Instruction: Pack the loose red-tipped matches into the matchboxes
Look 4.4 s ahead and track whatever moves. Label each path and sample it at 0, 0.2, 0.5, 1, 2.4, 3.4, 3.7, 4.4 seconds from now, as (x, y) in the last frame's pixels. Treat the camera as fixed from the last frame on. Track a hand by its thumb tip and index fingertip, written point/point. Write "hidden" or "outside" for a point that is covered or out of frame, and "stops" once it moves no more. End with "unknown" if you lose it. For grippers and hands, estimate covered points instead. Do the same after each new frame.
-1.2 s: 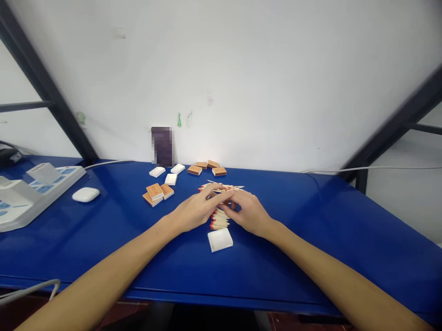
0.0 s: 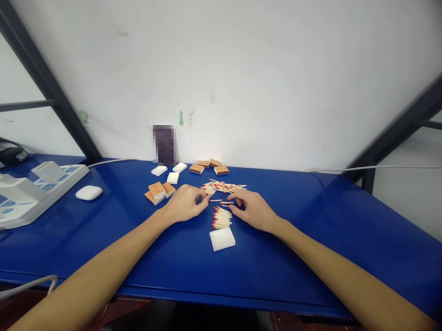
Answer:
left hand: (207, 198)/(201, 206) (207, 200)/(207, 202) (208, 200)/(208, 202) (212, 200)/(214, 204) (217, 213)/(220, 203) (220, 235)/(223, 204) (220, 231)/(222, 205) (220, 225)/(221, 207)
right hand: (233, 205)/(228, 202) (233, 205)/(230, 207) (231, 204)/(229, 207) (227, 203)/(225, 207) (228, 207)/(227, 209) (223, 223)/(225, 209) (222, 226)/(224, 210) (225, 221)/(227, 212)

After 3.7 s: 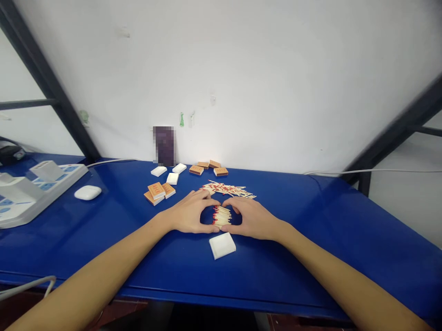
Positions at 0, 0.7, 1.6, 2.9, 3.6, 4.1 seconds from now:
left hand: (220, 232)/(222, 206) (219, 226)/(221, 208) (220, 219)/(218, 212) (218, 218)/(217, 214) (218, 218)/(221, 215) (219, 218)/(221, 215)
right hand: (222, 227)/(224, 211) (224, 223)/(227, 213) (224, 217)/(227, 213) stops

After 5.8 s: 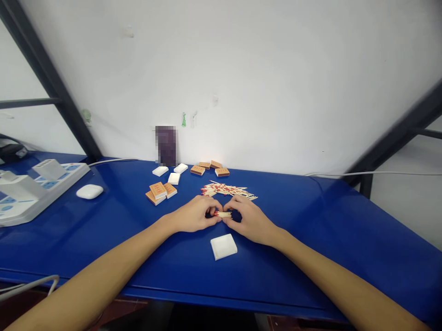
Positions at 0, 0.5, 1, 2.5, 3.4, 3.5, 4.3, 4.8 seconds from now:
white matchbox tray: (224, 246) (224, 244) (223, 232) stops
left hand: (220, 219)/(222, 217) (227, 256)/(223, 230) (221, 239)/(223, 225) (222, 213)/(222, 209) (223, 213)/(220, 210) (223, 213)/(220, 210) (221, 213)/(221, 210) (224, 212)/(227, 211)

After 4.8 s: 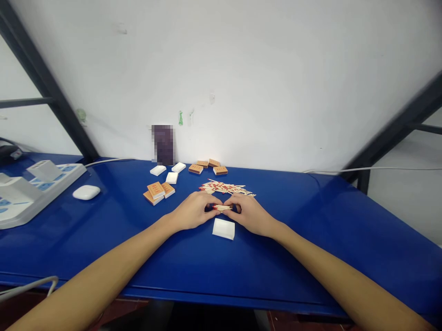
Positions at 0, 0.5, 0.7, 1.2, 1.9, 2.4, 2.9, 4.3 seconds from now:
bundle of red-tipped matches: (222, 208) (222, 207) (222, 207) (223, 208) (224, 220) (225, 223) (224, 226) (225, 229)
left hand: (222, 211)/(225, 209) (221, 209)/(224, 209) (220, 209)/(224, 209) (223, 210)/(227, 209) (221, 224)/(228, 223) (222, 227)/(230, 223) (216, 222)/(221, 222) (216, 226)/(209, 230)
right hand: (223, 210)/(223, 211) (223, 209)/(224, 212) (223, 209)/(225, 213) (225, 210)/(225, 213) (229, 224)/(231, 226) (229, 228)/(232, 226) (235, 225)/(234, 223) (229, 225)/(232, 226)

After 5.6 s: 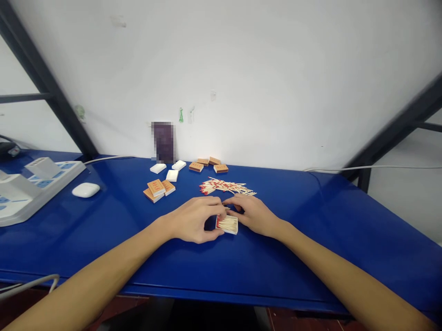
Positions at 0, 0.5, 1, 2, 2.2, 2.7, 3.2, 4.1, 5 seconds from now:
left hand: (222, 230)/(221, 223) (217, 230)/(229, 210) (214, 203)/(218, 199) (216, 199)/(218, 204) (215, 199)/(218, 204) (217, 206)/(212, 213) (212, 217)/(223, 217) (224, 233)/(221, 219) (216, 219)/(218, 221)
right hand: (226, 210)/(223, 206) (228, 208)/(231, 210) (228, 207)/(231, 210) (229, 215)/(229, 218) (228, 219)/(228, 222) (228, 220)/(228, 222) (227, 219)/(228, 223) (228, 211)/(218, 209) (228, 210)/(223, 212)

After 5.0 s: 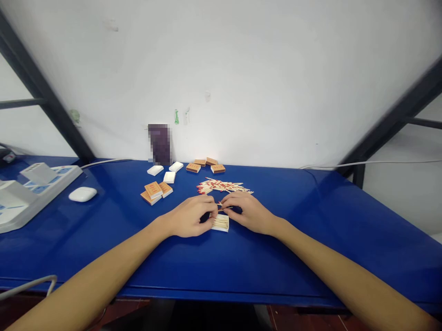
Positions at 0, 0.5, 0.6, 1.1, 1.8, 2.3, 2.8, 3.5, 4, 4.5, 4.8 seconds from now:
left hand: (213, 219)/(215, 221) (215, 222)/(216, 222) (216, 223)/(216, 220) (210, 202)/(212, 203) (217, 209)/(217, 204) (216, 209)/(217, 205) (217, 209)/(217, 205) (217, 210)/(218, 207) (216, 210)/(218, 210) stops
right hand: (225, 210)/(220, 213) (226, 207)/(224, 205) (226, 207)/(226, 208) (226, 208)/(225, 205) (234, 207)/(227, 207) (231, 206)/(225, 207) (231, 206)/(226, 207) (223, 209)/(222, 209) (224, 210)/(220, 208) (224, 210)/(221, 209) (225, 208)/(223, 211)

